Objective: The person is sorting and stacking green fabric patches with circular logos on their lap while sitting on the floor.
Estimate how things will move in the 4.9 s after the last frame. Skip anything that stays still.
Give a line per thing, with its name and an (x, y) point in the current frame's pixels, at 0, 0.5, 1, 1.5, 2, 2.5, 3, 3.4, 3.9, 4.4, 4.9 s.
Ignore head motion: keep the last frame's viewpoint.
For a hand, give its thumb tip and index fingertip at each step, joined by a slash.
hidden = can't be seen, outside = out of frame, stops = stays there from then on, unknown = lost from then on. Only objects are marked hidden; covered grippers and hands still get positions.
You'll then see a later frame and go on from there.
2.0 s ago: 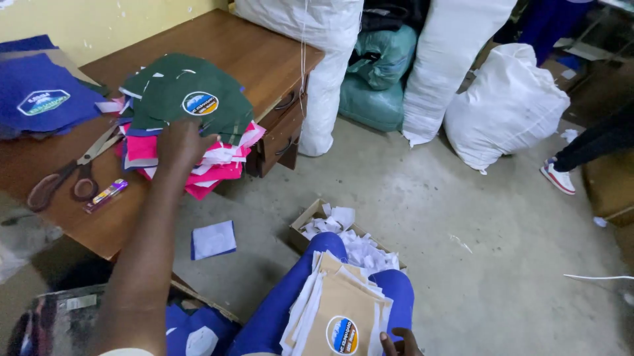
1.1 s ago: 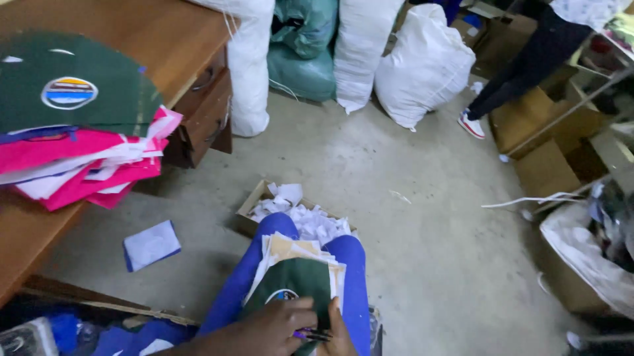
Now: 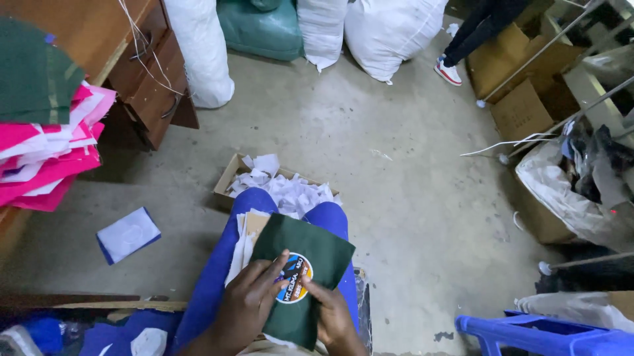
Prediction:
green fabric patch with round logo: (299, 275) (310, 263) (311, 264) (313, 265) (314, 263) (312, 264) (313, 265) (315, 262) (321, 267) (320, 262) (318, 260)
left hand: (283, 286)/(286, 254) (277, 293)/(278, 271) (278, 292)/(277, 268) (281, 293)/(279, 267) (280, 293)/(277, 267) (282, 293)/(278, 265) (281, 292)/(279, 263) (282, 293)/(281, 266) (284, 288)/(278, 261) (288, 288)/(285, 262) (289, 290)/(286, 264)
right hand: (308, 282)/(297, 274) (327, 277)/(312, 264) (329, 281)/(313, 269) (331, 284)/(312, 270) (333, 281)/(313, 265) (329, 283)/(311, 264) (329, 289)/(308, 277) (336, 282)/(315, 266) (333, 298)/(314, 278) (338, 287)/(314, 268) (336, 284)/(311, 264)

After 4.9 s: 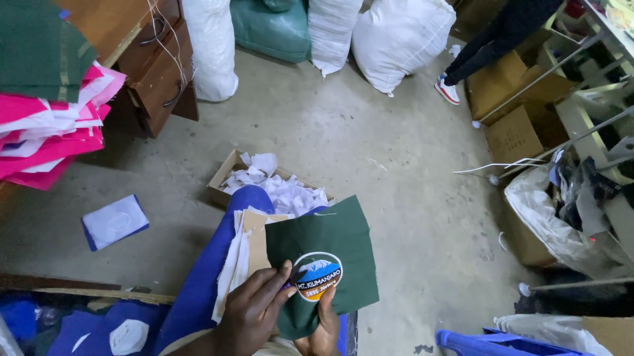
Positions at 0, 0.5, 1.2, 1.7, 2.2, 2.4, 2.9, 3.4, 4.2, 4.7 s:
purple thread snips: (290, 283) (291, 282) (292, 281) (292, 280) (291, 283) (290, 284) (289, 282) (278, 278) (276, 278) (274, 275)
left hand: (289, 294)/(289, 267) (289, 294)/(289, 267) (292, 291)/(290, 263) (290, 294)/(290, 265) (290, 294)/(291, 267) (290, 294)/(291, 267) (288, 294)/(290, 268) (280, 294)/(293, 269) (277, 292)/(287, 267) (275, 288)/(285, 264)

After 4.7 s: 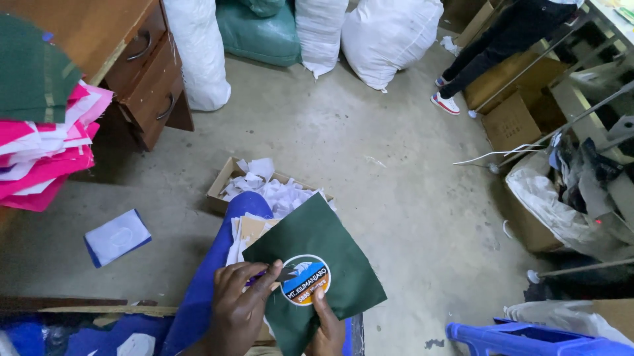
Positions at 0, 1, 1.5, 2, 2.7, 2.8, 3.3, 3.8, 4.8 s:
green fabric patch with round logo: (311, 271) (314, 272) (313, 272) (314, 275) (316, 277) (315, 277) (314, 279) (311, 284) (305, 287)
purple thread snips: (269, 278) (277, 280) (278, 278) (277, 280) (280, 286) (280, 291) (285, 293) stops
left hand: (272, 290)/(280, 266) (273, 293)/(281, 266) (272, 291)/(279, 266) (272, 296)/(278, 268) (275, 297)/(284, 272) (282, 301)/(288, 275) (287, 311)/(301, 286) (286, 313)/(301, 290) (277, 311)/(296, 287)

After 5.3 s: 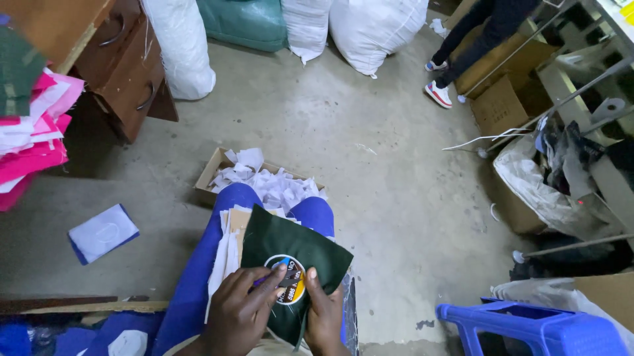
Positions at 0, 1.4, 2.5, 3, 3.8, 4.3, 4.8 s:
green fabric patch with round logo: (290, 273) (293, 269) (290, 267) (280, 283) (277, 287) (281, 254) (287, 246)
purple thread snips: (272, 282) (283, 277) (273, 285) (255, 257) (255, 262) (276, 289) (266, 290)
left hand: (274, 295)/(282, 269) (278, 292)/(286, 272) (271, 288)/(279, 266) (264, 278)/(277, 252) (261, 282)/(277, 260) (269, 298)/(278, 275) (270, 299)/(277, 277)
right hand: (312, 271)/(303, 264) (316, 272)/(309, 263) (314, 269)/(309, 256) (308, 268)/(302, 257) (306, 268)/(298, 266) (326, 256)/(304, 252) (336, 255)/(309, 240)

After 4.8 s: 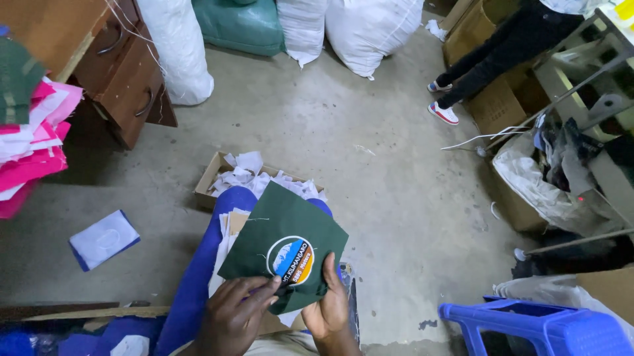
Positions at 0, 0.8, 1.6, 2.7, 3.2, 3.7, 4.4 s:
green fabric patch with round logo: (285, 250) (295, 253) (293, 257) (285, 263) (284, 269) (285, 273) (285, 275)
purple thread snips: (266, 295) (274, 298) hidden (265, 276) (283, 275) stops
left hand: (270, 304)/(276, 282) (276, 309)/(280, 289) (287, 327)/(297, 321) (275, 286)/(275, 251) (274, 289)/(285, 261) (274, 291)/(284, 260) (269, 289)/(285, 258)
right hand: (335, 258)/(307, 244) (345, 264)/(314, 247) (332, 272)/(299, 252) (330, 256)/(296, 243) (332, 261)/(289, 250) (336, 266)/(301, 249) (337, 266)/(299, 250)

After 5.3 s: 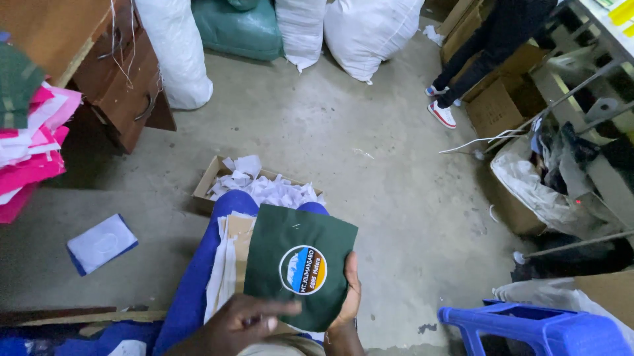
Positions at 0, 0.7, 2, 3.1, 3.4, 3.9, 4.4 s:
green fabric patch with round logo: (300, 265) (287, 254) (309, 255) (303, 250) stops
purple thread snips: (250, 320) (229, 278) (282, 299) (265, 297) (265, 296) (279, 293) (272, 295)
left hand: (270, 327)/(289, 310) (249, 273)/(238, 274) (280, 310)/(288, 281) (277, 306)/(284, 280) (276, 305)/(285, 279) (277, 304)/(286, 278) (272, 301)/(283, 278)
right hand: (354, 258)/(321, 244) (303, 279)/(302, 258) (306, 290)/(311, 269) (308, 288)/(322, 258) (309, 288)/(324, 258) (309, 290)/(319, 261) (311, 287)/(313, 267)

